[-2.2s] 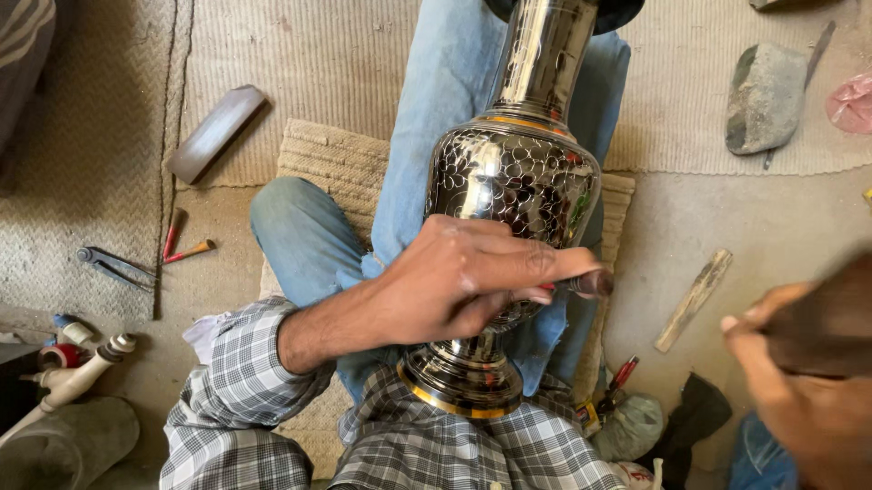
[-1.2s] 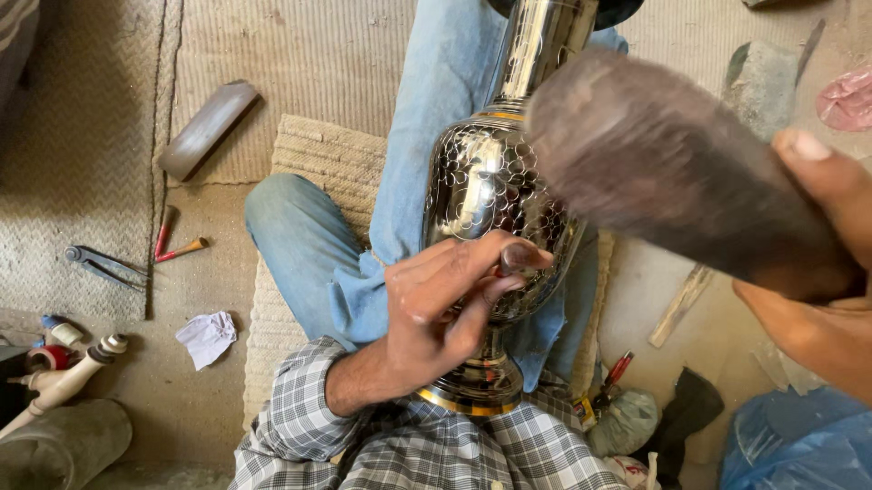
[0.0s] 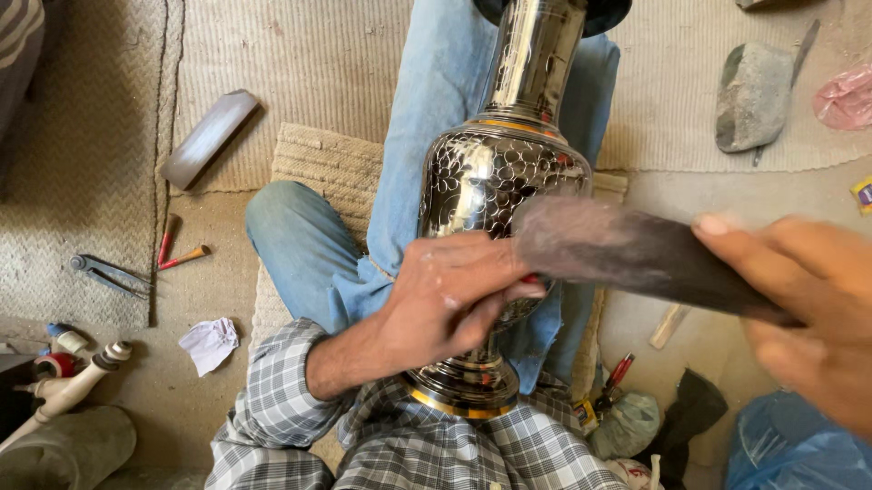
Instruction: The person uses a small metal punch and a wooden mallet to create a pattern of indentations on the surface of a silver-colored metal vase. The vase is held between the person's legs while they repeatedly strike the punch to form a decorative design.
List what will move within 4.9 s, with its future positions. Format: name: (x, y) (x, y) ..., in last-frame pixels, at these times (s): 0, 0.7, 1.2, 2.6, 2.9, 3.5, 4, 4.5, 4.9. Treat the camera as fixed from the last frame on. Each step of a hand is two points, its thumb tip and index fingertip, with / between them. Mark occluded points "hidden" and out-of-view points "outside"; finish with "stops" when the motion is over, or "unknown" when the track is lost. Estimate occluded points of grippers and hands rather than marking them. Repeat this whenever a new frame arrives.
metal punch with red band: (529, 278) (582, 307) (585, 331) (580, 345) (585, 319) (590, 287) (510, 207) (469, 212) (564, 213)
dark wooden mallet stick: (647, 259) (734, 337) (706, 409) (701, 446) (703, 385) (782, 337) (808, 114) (615, 96) (845, 206)
engraved silver metal vase: (501, 188) (509, 179) (510, 180) (515, 169) (510, 177) (509, 180) (508, 150) (511, 182) (526, 159)
left hand: (529, 285)/(553, 251) (553, 321)/(629, 301) (544, 334)/(631, 337) (537, 332)/(632, 369) (527, 308)/(634, 316) (515, 278)/(612, 263) (506, 232)/(515, 168) (494, 232)/(467, 196) (565, 243)/(583, 179)
right hand: (731, 291)/(736, 206) (598, 379)/(630, 362) (651, 417)/(693, 410) (644, 380)/(691, 385) (651, 375)/(738, 373) (689, 337)/(717, 328) (776, 259)/(782, 241) (748, 160)/(716, 76) (775, 282)/(780, 263)

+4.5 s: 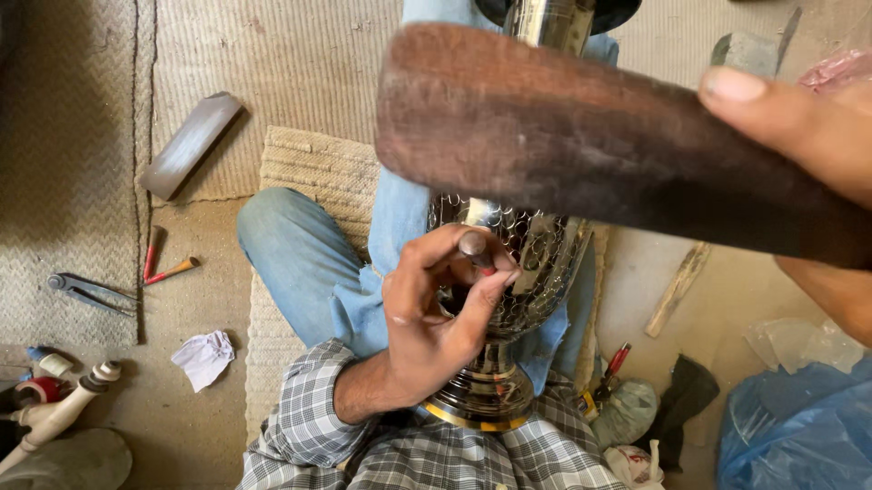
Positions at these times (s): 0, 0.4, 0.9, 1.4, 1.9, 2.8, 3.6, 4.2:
metal punch with red band: (478, 255) (569, 258) (616, 327) (579, 389) (593, 382) (557, 353) (499, 328) (472, 323)
dark wooden mallet stick: (613, 147) (817, 227) (826, 400) (741, 461) (702, 424) (700, 327) (675, 194) (574, 265)
engraved silver metal vase: (518, 226) (532, 208) (546, 236) (516, 270) (519, 264) (500, 284) (493, 292) (508, 324)
left hand: (502, 272)/(477, 240) (570, 284)/(587, 230) (585, 333)/(645, 312) (532, 369)/(610, 394) (555, 384)/(628, 395) (519, 354)/(566, 341) (501, 346)/(498, 309) (490, 334)/(469, 300)
right hand: (735, 208)/(708, 141) (756, 296)/(760, 278) (778, 379)/(803, 381) (672, 407)/(702, 416) (658, 395)/(673, 408) (700, 361)/(710, 365) (694, 295)/(669, 242) (673, 281)/(598, 242)

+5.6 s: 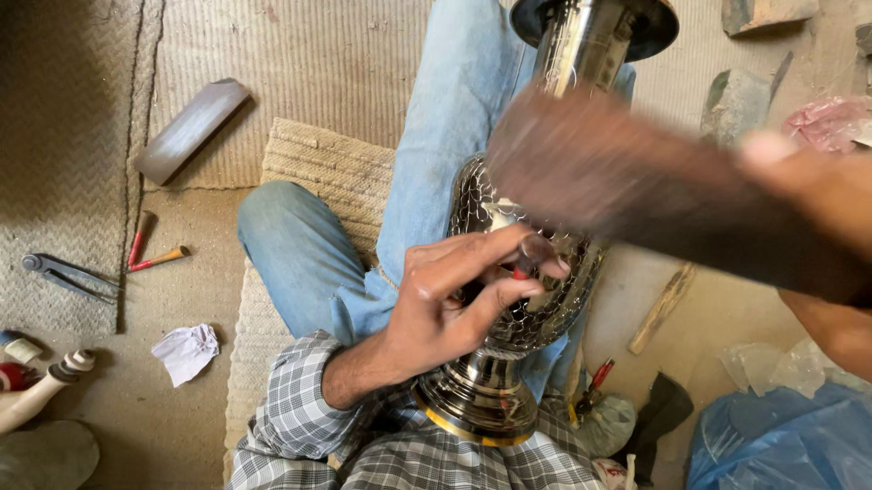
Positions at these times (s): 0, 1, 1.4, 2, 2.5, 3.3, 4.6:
metal punch with red band: (529, 257) (473, 219) (463, 217) (491, 225) (572, 244) (605, 328) hidden
dark wooden mallet stick: (668, 197) (718, 102) (595, 167) (627, 150) (736, 221) (762, 386) (655, 228)
engraved silver metal vase: (518, 222) (543, 169) (548, 224) (555, 225) (545, 160) (561, 153) (555, 146)
left hand: (530, 284)/(531, 251) (492, 234)/(484, 200) (493, 239)/(455, 202) (512, 245)/(496, 217) (555, 270)/(581, 227) (570, 309)/(640, 321) (527, 272)/(526, 252)
right hand: (788, 252)/(700, 187) (777, 184)/(690, 117) (766, 176)/(633, 123) (792, 201)/(723, 111) (808, 275)/(803, 228) (760, 346)/(801, 356) (807, 250)/(722, 209)

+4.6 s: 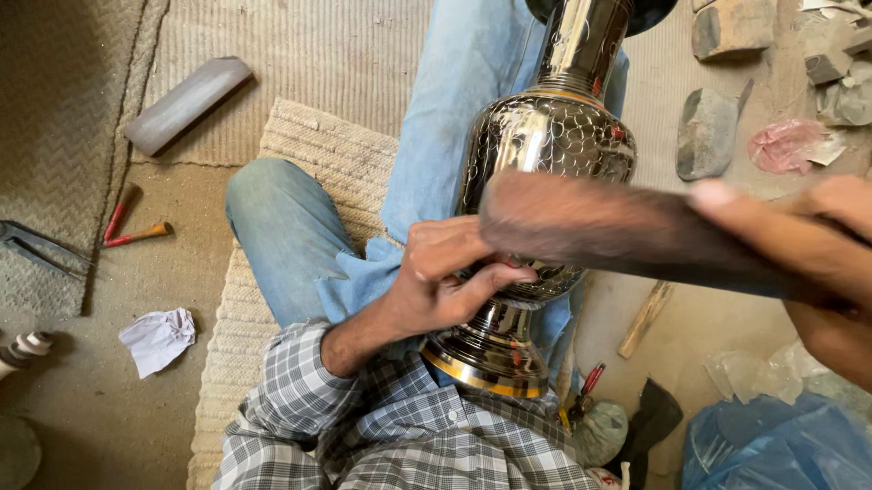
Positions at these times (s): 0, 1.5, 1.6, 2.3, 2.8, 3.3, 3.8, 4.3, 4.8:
metal punch with red band: hidden (499, 259) hidden hidden hidden hidden hidden (555, 279) (588, 327)
dark wooden mallet stick: (640, 235) (620, 205) (587, 234) (548, 239) (559, 211) (565, 241) (583, 246) (761, 246) (761, 392)
engraved silver metal vase: (548, 152) (559, 107) (546, 162) (543, 162) (548, 131) (539, 166) (532, 170) (527, 174) (531, 167)
left hand: (520, 275)/(520, 254) (504, 277)/(509, 268) (499, 271)/(499, 261) (475, 276)/(456, 240) (489, 280)/(484, 258) (483, 279)/(452, 235) (491, 286)/(477, 261) (519, 285)/(562, 256) (553, 318)/(617, 324)
right hand: (780, 256)/(704, 214) (725, 256)/(668, 186) (732, 253)/(637, 194) (712, 241)/(559, 215) (732, 232)/(627, 195) (752, 249)/(582, 199) (724, 243)/(649, 197) (735, 317)/(752, 267) (695, 344)/(740, 342)

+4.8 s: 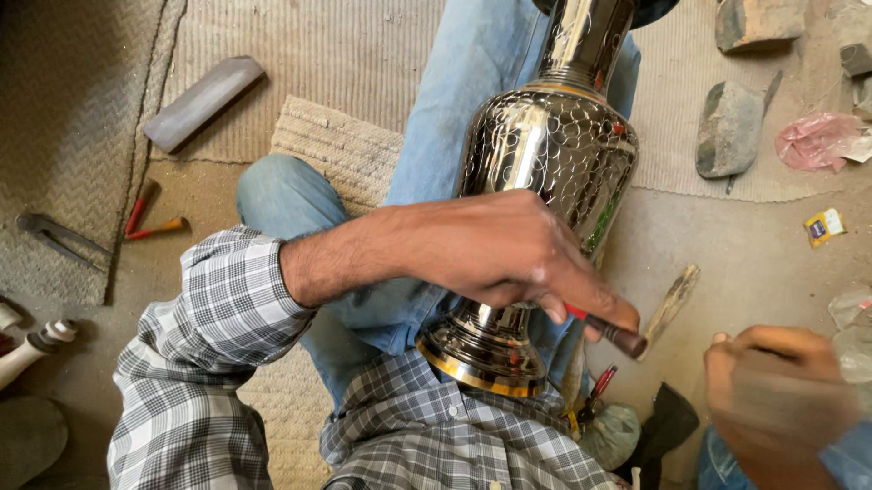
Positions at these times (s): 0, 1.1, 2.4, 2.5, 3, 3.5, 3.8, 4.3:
metal punch with red band: (604, 327) (499, 263) hidden hidden hidden (555, 315) (486, 224) (481, 221)
dark wooden mallet stick: (788, 399) (692, 226) (563, 269) (598, 257) (648, 319) (656, 340) (694, 333) (746, 253)
engraved silver metal vase: (548, 162) (527, 155) (541, 166) (539, 164) (534, 166) (536, 163) (527, 160) (524, 154)
left hand: (568, 316)/(635, 324) (495, 275)/(505, 255) (471, 276)/(471, 254) (473, 276)/(477, 256) (499, 280)/(542, 286) (527, 289)/(588, 290) (496, 248)/(504, 211) (491, 244)/(495, 196)
right hand: (718, 347)/(767, 346) (774, 266)/(668, 254) (723, 279)/(635, 243) (731, 278)/(664, 219) (737, 340)/(748, 286) (655, 349)/(731, 309) (562, 328)/(651, 277) (648, 346)/(711, 266)

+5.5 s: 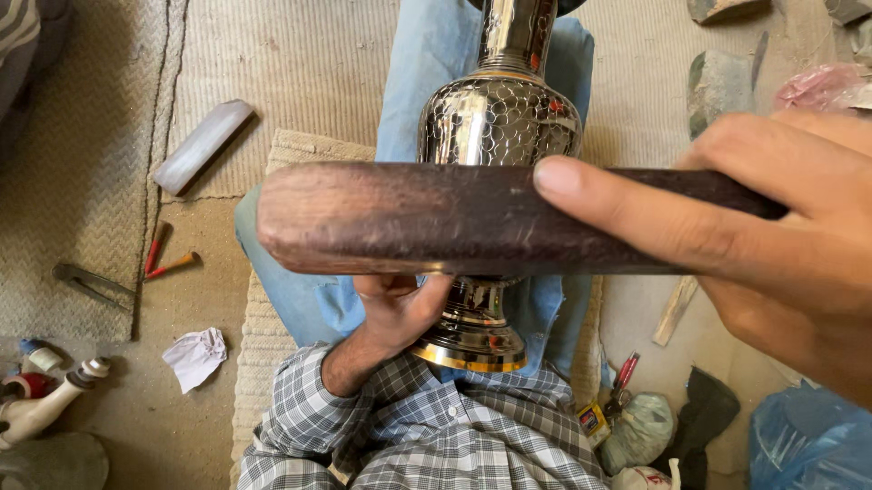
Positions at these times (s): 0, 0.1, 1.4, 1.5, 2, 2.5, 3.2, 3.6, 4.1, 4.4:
metal punch with red band: hidden hidden (565, 278) (563, 283) (571, 326) (583, 335) (578, 345) (584, 331) (547, 163) (548, 217)
dark wooden mallet stick: (504, 220) (532, 222) (802, 300) (672, 307) (750, 420) (761, 433) (704, 439) (675, 403) (732, 399) (704, 323)
engraved silver metal vase: (500, 136) (498, 145) (501, 151) (503, 149) (505, 148) (510, 140) (513, 149) (515, 150) (510, 127) (502, 141)
left hand: (446, 269)/(380, 234) (447, 259)/(371, 222) (507, 268)/(575, 252) (516, 269)/(596, 267) (528, 307)/(609, 332) (539, 324)/(632, 363) (544, 333)/(627, 378) (542, 321)/(637, 350) (536, 203)/(572, 133) (521, 244)/(564, 184)
right hand: (689, 237)/(550, 187) (724, 227)/(559, 183) (720, 320)/(760, 277) (694, 321)/(737, 296) (648, 340)/(688, 341) (641, 363)/(679, 372) (639, 367)/(665, 371) (636, 344)/(655, 362) (613, 379)/(770, 356) (569, 339)/(652, 270)

